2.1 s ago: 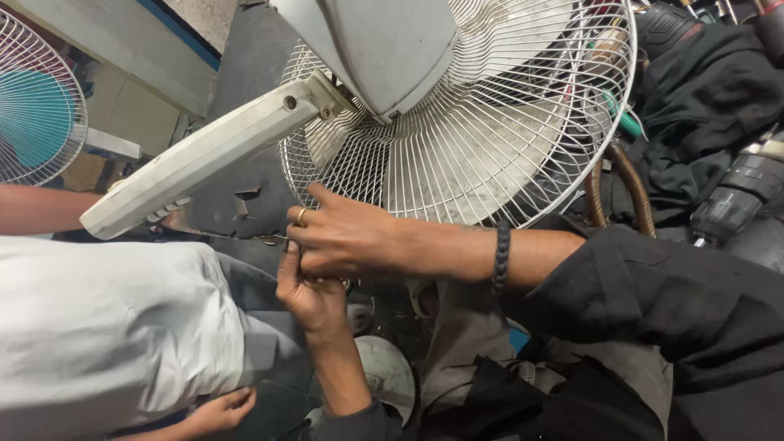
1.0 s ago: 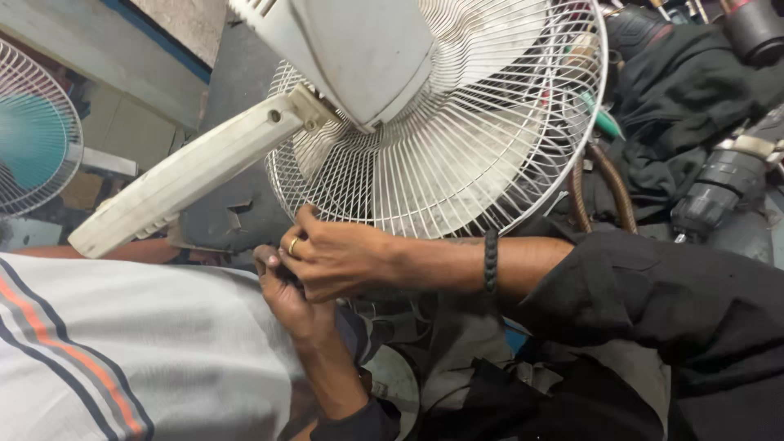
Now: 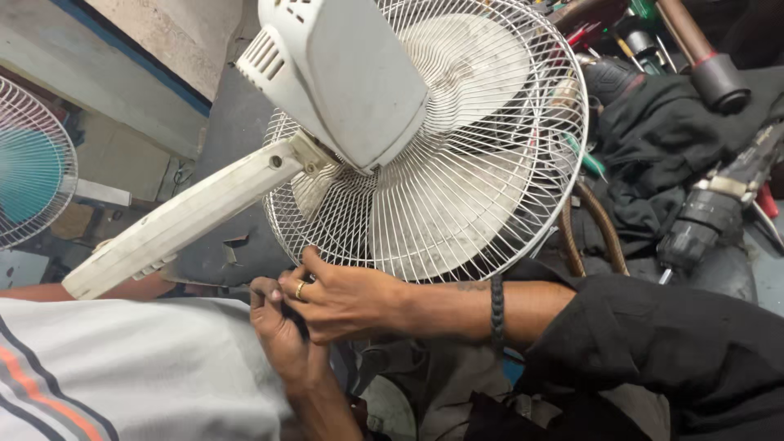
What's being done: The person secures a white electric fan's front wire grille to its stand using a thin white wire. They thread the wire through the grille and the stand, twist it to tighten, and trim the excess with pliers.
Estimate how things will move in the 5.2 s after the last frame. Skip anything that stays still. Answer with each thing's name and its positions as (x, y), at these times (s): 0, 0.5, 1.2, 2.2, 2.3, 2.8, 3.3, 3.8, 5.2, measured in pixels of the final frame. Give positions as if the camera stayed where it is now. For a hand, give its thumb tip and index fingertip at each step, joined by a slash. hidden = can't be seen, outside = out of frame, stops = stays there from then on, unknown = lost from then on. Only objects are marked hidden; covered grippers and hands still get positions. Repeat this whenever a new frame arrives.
left hand: (272, 284)/(277, 298) (299, 314)/(297, 331) (310, 353)/(311, 375) (295, 331)/(295, 318) (304, 327)/(305, 305) (346, 312)/(349, 311) (349, 309)/(354, 310) (352, 299)/(359, 302) (315, 284)/(334, 262)
right hand: (322, 322)/(330, 301) (343, 355)/(357, 328) (361, 393)/(373, 366) (341, 353)/(337, 332) (349, 346)/(350, 326) (369, 321)/(357, 310) (376, 312)/(369, 301) (384, 306)/(375, 294) (332, 297)/(337, 282)

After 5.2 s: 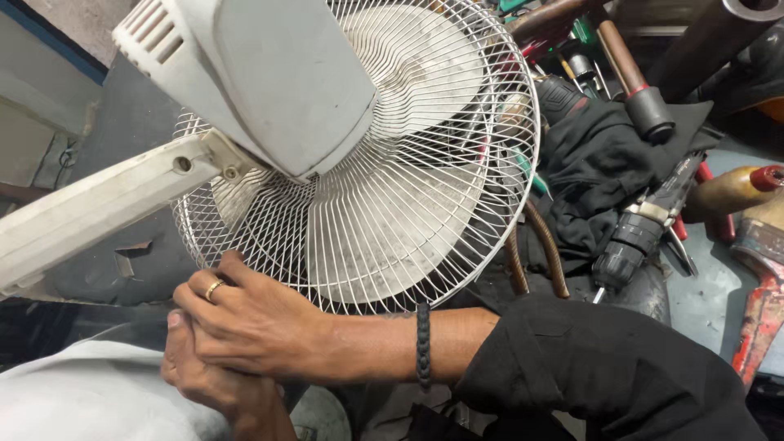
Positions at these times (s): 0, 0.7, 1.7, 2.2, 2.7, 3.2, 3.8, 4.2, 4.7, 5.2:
thin white tie: hidden hidden (188, 318) (180, 338) stops
thin white tie: hidden hidden (471, 281) (471, 281) (479, 274) (478, 290) (477, 313) (486, 328) (493, 390) (469, 378)
thin white tie: hidden hidden (466, 291) (466, 291) hidden hidden hidden (504, 361) (498, 337) (498, 337)
left hand: (189, 311)/(218, 283) (179, 310)/(219, 303) (148, 331)/(177, 321) (348, 405)/(328, 370) (459, 290)/(452, 281) (441, 296)/(440, 290) (451, 312)/(449, 302) (468, 330)/(456, 317) (471, 379)/(461, 374) (436, 372)/(419, 362)
right hand: (203, 329)/(213, 310) (190, 335)/(183, 306) (625, 337)/(625, 303) (553, 320)/(546, 296) (514, 354)/(510, 333) (484, 325)/(479, 284) (493, 313)/(490, 298) (500, 331)/(502, 315) (520, 383)/(515, 363) (505, 362)/(510, 344)

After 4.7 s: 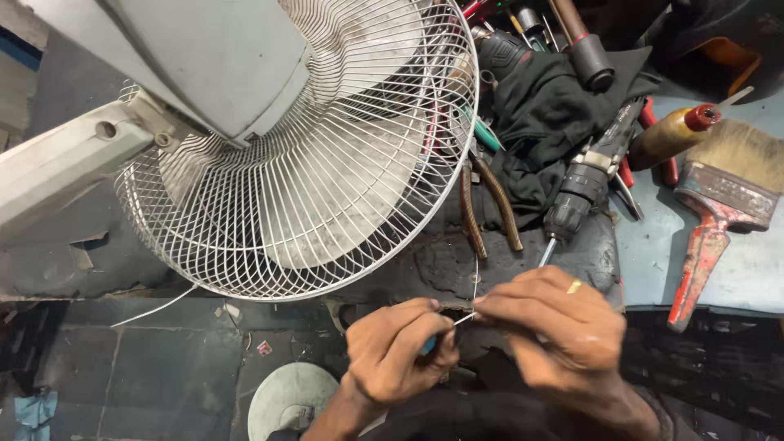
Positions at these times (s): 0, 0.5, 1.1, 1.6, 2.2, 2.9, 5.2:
white electric fan: (260, 119) (260, 119) (260, 119) (260, 119) (261, 105) (248, 97) (252, 82)
thin white tie: (157, 310) (157, 310) (157, 310) (157, 310) (157, 310) (340, 299) hidden
thin white tie: (464, 320) (439, 310) (435, 322) (448, 290) (433, 308) (432, 290) hidden
left hand: (449, 319)/(438, 315) (415, 316)/(398, 309) (426, 316)/(412, 310) (63, 272)/(73, 259) outside (184, 418)/(87, 408) (199, 256)/(159, 234)
right hand: (496, 319)/(488, 299) (478, 299)/(481, 280) (461, 331)/(455, 311) (505, 274)/(500, 259) (484, 290)/(479, 276) (478, 278)/(471, 260) unknown

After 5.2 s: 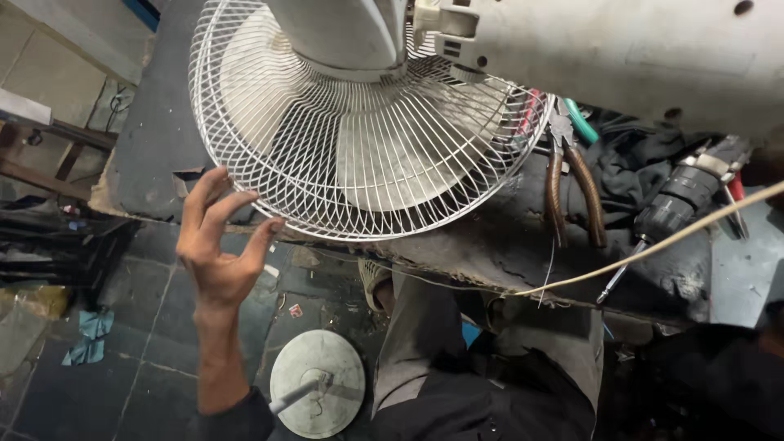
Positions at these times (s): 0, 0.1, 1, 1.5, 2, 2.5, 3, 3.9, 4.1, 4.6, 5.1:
white electric fan: (368, 61) (368, 58) (369, 64) (366, 63) (350, 79) (343, 76) stops
thin white tie: hidden hidden (621, 233) (482, 261) (398, 276) (407, 257) (425, 254) (429, 253) (432, 256) (427, 258) (428, 247)
left hand: (280, 218)/(253, 192) (284, 225)/(260, 200) (276, 232)/(231, 167) (293, 226)/(235, 180) (327, 258)/(258, 226) (342, 265)/(273, 237) (322, 266)/(307, 244) (310, 268)/(314, 247) (303, 258)/(306, 250) (301, 250)/(288, 251) (332, 257)/(309, 261)

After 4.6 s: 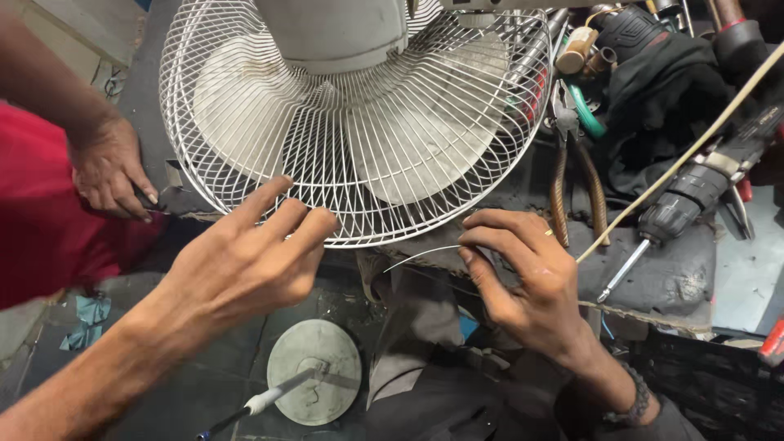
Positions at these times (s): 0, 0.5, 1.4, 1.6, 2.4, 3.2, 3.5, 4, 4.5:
thin white tie: (425, 252) (427, 241) hidden hidden (398, 267) hidden hidden hidden hidden
left hand: (300, 241)/(287, 242) (330, 250)/(307, 253) (375, 269)/(361, 259) (386, 258)/(373, 254) (406, 273)/(394, 268) (396, 266)/(387, 255) stops
right hand: (467, 252)/(468, 236) (452, 248)/(453, 234) (427, 233)/(406, 209) (433, 232)/(409, 211) (410, 261)/(407, 239) (416, 257)/(404, 238) stops

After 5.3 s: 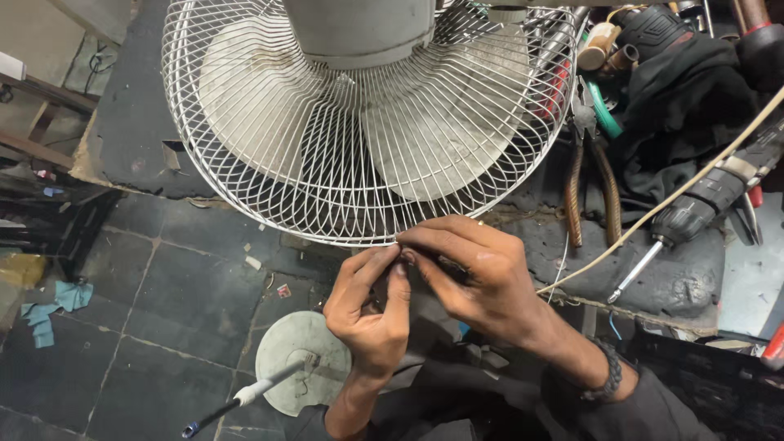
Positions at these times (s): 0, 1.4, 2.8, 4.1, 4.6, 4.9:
thin white tie: hidden hidden hidden (410, 258) (407, 276) (408, 257)
left hand: (399, 265)/(392, 246) (406, 271)/(397, 255) (404, 272)/(395, 254) (408, 279)/(410, 268) (398, 249)/(396, 250) (378, 247)/(368, 239)
right hand: (416, 256)/(405, 232) (425, 254)/(407, 236) (418, 259)/(408, 239) (431, 278)/(429, 267) (419, 302)/(420, 293) (418, 280)/(413, 277)

